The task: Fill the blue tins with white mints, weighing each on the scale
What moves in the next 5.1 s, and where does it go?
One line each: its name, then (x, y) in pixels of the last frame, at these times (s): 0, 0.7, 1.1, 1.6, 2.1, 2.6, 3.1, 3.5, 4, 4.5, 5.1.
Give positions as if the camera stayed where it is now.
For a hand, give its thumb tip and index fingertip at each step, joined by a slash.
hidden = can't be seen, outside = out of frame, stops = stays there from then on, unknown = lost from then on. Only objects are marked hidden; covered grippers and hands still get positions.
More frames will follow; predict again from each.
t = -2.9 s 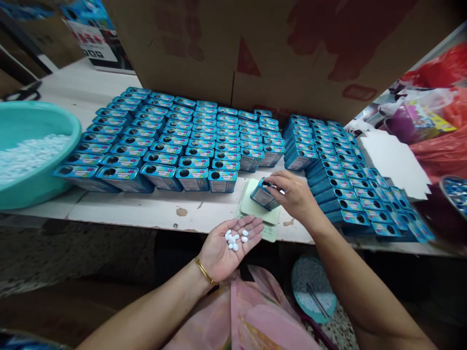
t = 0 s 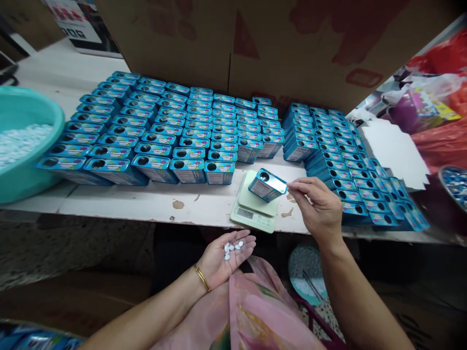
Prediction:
blue mint tin: (268, 185) (268, 185) (268, 185) (268, 185) (268, 185) (270, 184) (274, 156) (269, 156) stops
blue mint tin: (300, 152) (300, 152) (300, 152) (300, 152) (300, 152) (300, 152) (300, 152) (295, 152) (296, 166) (267, 191) (267, 191)
handful of white mints: (231, 249) (229, 254) (231, 254) (234, 256) (233, 253) (227, 249) (223, 247) (221, 248) (226, 247) (231, 245) (237, 251)
left hand: (227, 235)/(238, 233) (225, 232)/(240, 231) (230, 239)/(240, 237) (233, 244)/(243, 242) (231, 241)/(240, 240) (224, 238)/(231, 236) (220, 235)/(226, 232) (220, 234)/(225, 230) (224, 233)/(228, 231) (224, 227)/(233, 227) (227, 232)/(236, 237)
right hand: (286, 194)/(278, 188) (231, 259)/(220, 247) (233, 261)/(222, 257) (275, 228)/(265, 227) (275, 181)/(269, 177) (262, 193)/(268, 170) (274, 158)/(276, 143) (285, 150)/(283, 142) (296, 168)/(291, 166) (234, 242)/(225, 231) (230, 256)/(224, 251)

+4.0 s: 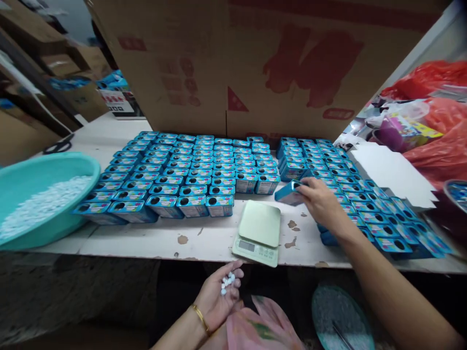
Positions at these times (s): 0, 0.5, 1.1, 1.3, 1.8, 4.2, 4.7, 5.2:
blue mint tin: (290, 193) (266, 220) stops
handful of white mints: (228, 283) (231, 281) (238, 287) (240, 274) (235, 260) hidden hidden hidden
handful of white mints: hidden hidden hidden hidden hidden (21, 188) (118, 242) (216, 272)
left hand: (224, 268)/(229, 265) (224, 261)/(232, 260) (227, 266)/(236, 271) (226, 255)/(237, 253) (223, 247)/(235, 244) (0, 182)/(17, 186) (112, 232)/(108, 235) (209, 261)/(210, 259)
right hand: (286, 197)/(282, 196) (232, 277)/(223, 264) (231, 293)/(225, 288) (239, 274)/(230, 270) (254, 218)/(246, 216) unknown

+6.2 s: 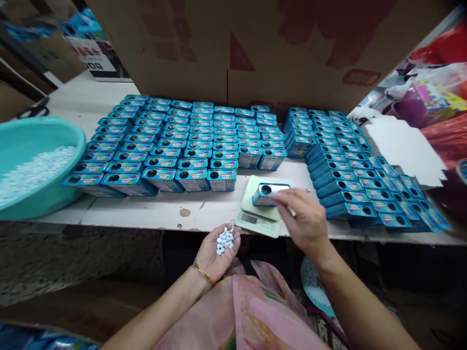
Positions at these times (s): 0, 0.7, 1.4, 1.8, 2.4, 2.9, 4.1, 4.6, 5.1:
handful of white mints: (225, 240) (226, 252) (230, 244) (225, 251) (232, 237) (236, 228) (237, 256) (238, 250) (235, 252)
left hand: (218, 231)/(220, 229) (224, 238)/(229, 237) (223, 233)/(228, 230) (223, 238)/(229, 234) (226, 224)/(233, 220) (227, 218)/(234, 214) (233, 242)/(241, 240) (232, 238)/(240, 236) (229, 240)/(237, 238)
right hand: (263, 212)/(253, 205) (224, 259)/(218, 255) (246, 225)/(237, 217) (226, 259)/(218, 252) (231, 241)/(223, 235) (254, 197)/(247, 194) (236, 260)/(230, 255) (256, 219)/(250, 216) (278, 200)/(271, 195)

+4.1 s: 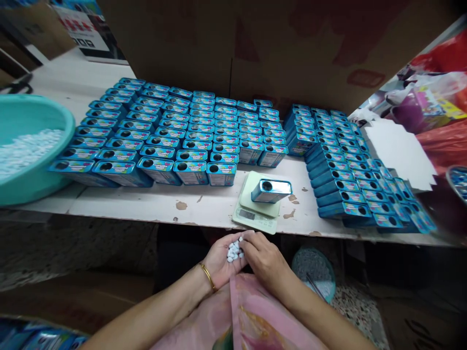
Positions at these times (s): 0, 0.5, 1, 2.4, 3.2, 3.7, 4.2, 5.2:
blue mint tin: (271, 191) (271, 191) (271, 191) (271, 191) (268, 190) (251, 160) stops
blue mint tin: (344, 212) (344, 212) (344, 212) (344, 212) (344, 212) (344, 212) (356, 209) (309, 196)
handful of white mints: (235, 251) (236, 245) (233, 246) (232, 244) (227, 245) (219, 243) (238, 240) (278, 234)
left hand: (232, 237)/(239, 235) (230, 233)/(238, 231) (228, 235)/(235, 233) (226, 234)/(233, 230) (222, 233)/(231, 229) (215, 228)/(221, 225) (250, 204)/(251, 205) (270, 220)/(279, 218)
right hand: (234, 254)/(227, 249) (257, 215)/(251, 211) (281, 195)/(274, 191) (254, 220)/(249, 206) (264, 197)/(261, 180) (246, 163)/(242, 152) (351, 215)/(352, 204) (314, 221)/(310, 209)

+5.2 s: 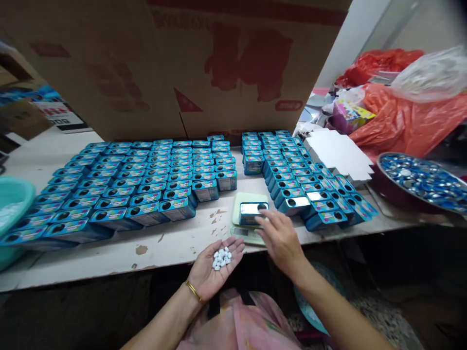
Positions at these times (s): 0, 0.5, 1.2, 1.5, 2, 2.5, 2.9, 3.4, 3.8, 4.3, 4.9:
handful of white mints: (222, 258) (208, 296) (220, 264) (217, 266) (204, 273) (207, 275) (216, 261) (217, 256) (216, 263) (222, 265) (227, 248)
left hand: (214, 245)/(224, 241) (206, 273)/(211, 275) (214, 250)/(226, 247) (212, 252)/(224, 249) (198, 262)/(210, 257) (203, 256)/(213, 253) (212, 246)/(214, 248) (213, 243)/(226, 241) (212, 249)/(225, 247) (216, 257)/(227, 257) (217, 240)/(228, 237)
right hand: (246, 237)/(240, 227) (208, 297)/(204, 292) (236, 227)/(230, 221) (250, 211)/(244, 207) (267, 212)/(259, 206) (211, 274)/(201, 258) (217, 264)/(213, 260) (251, 210)/(246, 209) (248, 224)/(239, 219) (220, 283)/(214, 278) (248, 217)/(243, 215)

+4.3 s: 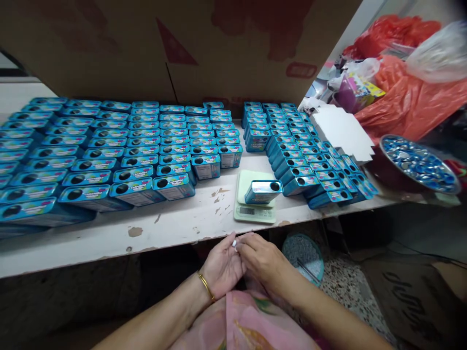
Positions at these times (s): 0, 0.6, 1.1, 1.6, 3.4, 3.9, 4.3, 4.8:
blue mint tin: (263, 192) (263, 192) (263, 192) (263, 192) (263, 192) (263, 195) (265, 197) (262, 181)
handful of white mints: (235, 244) (242, 227) hidden hidden hidden hidden hidden hidden
left hand: (228, 237)/(241, 236) (230, 219)/(241, 215) (224, 231)/(240, 231) (224, 233)/(245, 236) unknown
right hand: (233, 261)/(227, 257) (268, 194)/(262, 192) (234, 261)/(222, 250) (252, 238)/(244, 234) (238, 254)/(227, 243) (258, 204)/(268, 189) (240, 190)/(252, 183) (261, 189)/(248, 180)

